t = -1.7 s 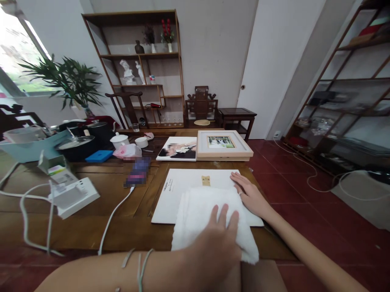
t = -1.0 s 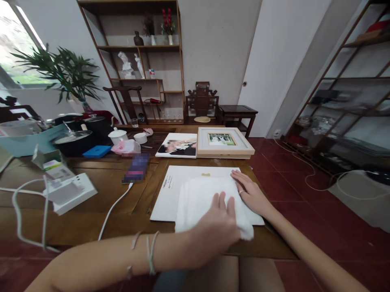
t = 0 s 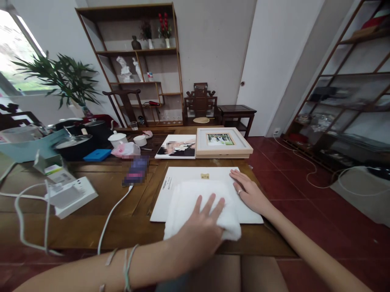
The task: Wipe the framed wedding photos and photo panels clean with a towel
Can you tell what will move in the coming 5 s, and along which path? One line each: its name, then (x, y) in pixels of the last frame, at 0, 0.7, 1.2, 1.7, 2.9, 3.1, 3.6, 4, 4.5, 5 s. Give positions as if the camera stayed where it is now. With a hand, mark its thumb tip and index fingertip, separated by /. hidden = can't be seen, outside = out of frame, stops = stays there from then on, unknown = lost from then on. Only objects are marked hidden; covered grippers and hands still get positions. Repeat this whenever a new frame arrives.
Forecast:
folded white towel: (202, 208) (182, 183) (175, 182) (172, 209) (172, 204) (172, 178) (169, 197) (170, 196) (170, 178) (168, 210)
left hand: (221, 235)/(219, 229) (202, 196)/(200, 194) (179, 195)/(188, 198) (183, 238)/(188, 238) (182, 229)/(183, 228) (187, 197)/(187, 196) (184, 219)/(182, 221) (183, 218)/(184, 219) (185, 193)/(185, 195) (182, 239)/(180, 240)

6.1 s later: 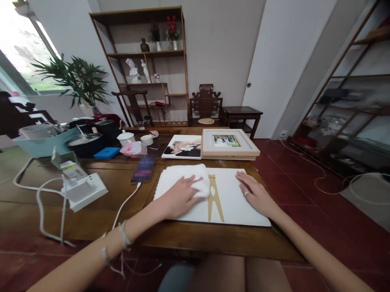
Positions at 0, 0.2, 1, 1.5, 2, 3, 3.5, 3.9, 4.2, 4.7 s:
folded white towel: (182, 183) (188, 172) (202, 210) (199, 174) (205, 216) (218, 213) (213, 180) (220, 220) (216, 181) (231, 221)
left hand: (204, 199)/(200, 200) (213, 178)/(205, 182) (221, 238)/(219, 230) (221, 188)/(219, 185) (228, 245)/(224, 239) (241, 241)/(237, 230) (236, 200)/(230, 192) (244, 252)/(239, 240) (239, 201)/(232, 192) (258, 251)/(254, 240)

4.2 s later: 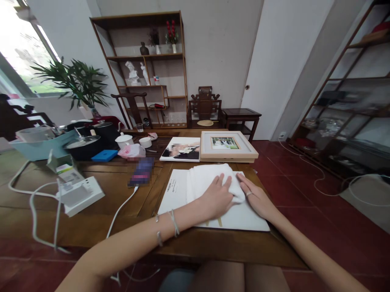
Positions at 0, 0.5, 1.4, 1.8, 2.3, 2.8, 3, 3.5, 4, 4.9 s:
folded white towel: (214, 184) (229, 226) (217, 222) (207, 177) (212, 216) (192, 174) (186, 184) (181, 196) (177, 206) (173, 199)
left hand: (237, 204)/(230, 195) (256, 257)/(252, 245) (243, 254)/(236, 241) (230, 192)/(228, 187) (233, 245)/(228, 237) (213, 184)/(213, 183) (205, 202)/(205, 202) (198, 218)/(197, 215) (186, 231)/(186, 233) (180, 221)/(180, 225)

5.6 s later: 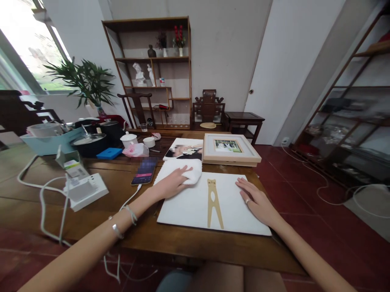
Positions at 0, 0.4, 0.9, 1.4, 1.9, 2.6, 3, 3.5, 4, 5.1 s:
folded white towel: (179, 173) (175, 220) (182, 178) (180, 209) (201, 176) (204, 200) (206, 180) (214, 207) (230, 196) (220, 216)
left hand: (189, 185)/(191, 185) (181, 248)/(186, 243) (196, 192)/(200, 193) (185, 233)/(196, 228) (220, 188)/(218, 188) (220, 220)/(221, 217) (225, 195)/(224, 191) (232, 231)/(230, 224) (245, 218)/(246, 212) (240, 246)/(235, 237)
right hand: (241, 192)/(235, 184) (241, 192)/(234, 183) (241, 192)/(234, 183) (241, 193)/(234, 184) (241, 192)/(233, 184) (241, 192)/(235, 184) (241, 192)/(234, 184) (241, 192)/(234, 183) (250, 184)/(245, 174) (244, 193)/(235, 181)

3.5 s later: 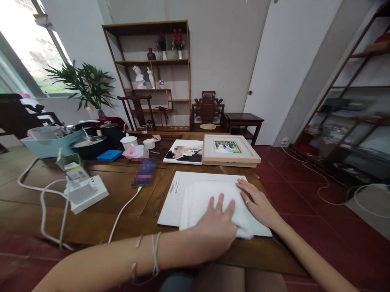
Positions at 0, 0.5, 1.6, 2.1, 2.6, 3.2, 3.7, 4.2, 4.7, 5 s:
folded white towel: (214, 208) (230, 197) (220, 218) (211, 180) (215, 215) (205, 206) (198, 176) (181, 202) (181, 177) (178, 191)
left hand: (232, 233)/(230, 226) (245, 219)/(246, 213) (240, 247)/(236, 238) (229, 194)/(229, 192) (234, 242)/(232, 237) (224, 232)/(223, 228) (218, 186)/(217, 188) (195, 225)/(194, 231) (197, 192)/(196, 193) (192, 211)/(194, 214)
right hand: (241, 193)/(234, 185) (250, 185)/(245, 175) (244, 194)/(235, 182) stops

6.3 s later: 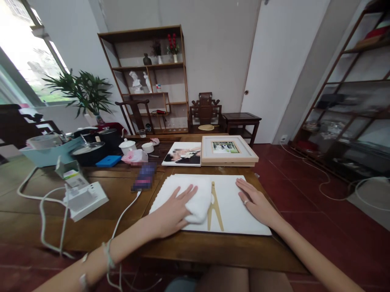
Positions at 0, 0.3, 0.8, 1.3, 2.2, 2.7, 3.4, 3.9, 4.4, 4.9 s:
folded white towel: (183, 198) (183, 180) (180, 220) (180, 180) (182, 178) (179, 219) (183, 209) (188, 181) (189, 208) (207, 183)
left hand: (190, 219)/(198, 214) (197, 196)/(199, 195) (189, 247)/(192, 241) (195, 196)/(198, 196) (199, 193)/(199, 192) (187, 245)/(199, 238) (194, 232)/(194, 232) (208, 198)/(210, 196) (209, 233)/(210, 230) (231, 200)/(227, 196)

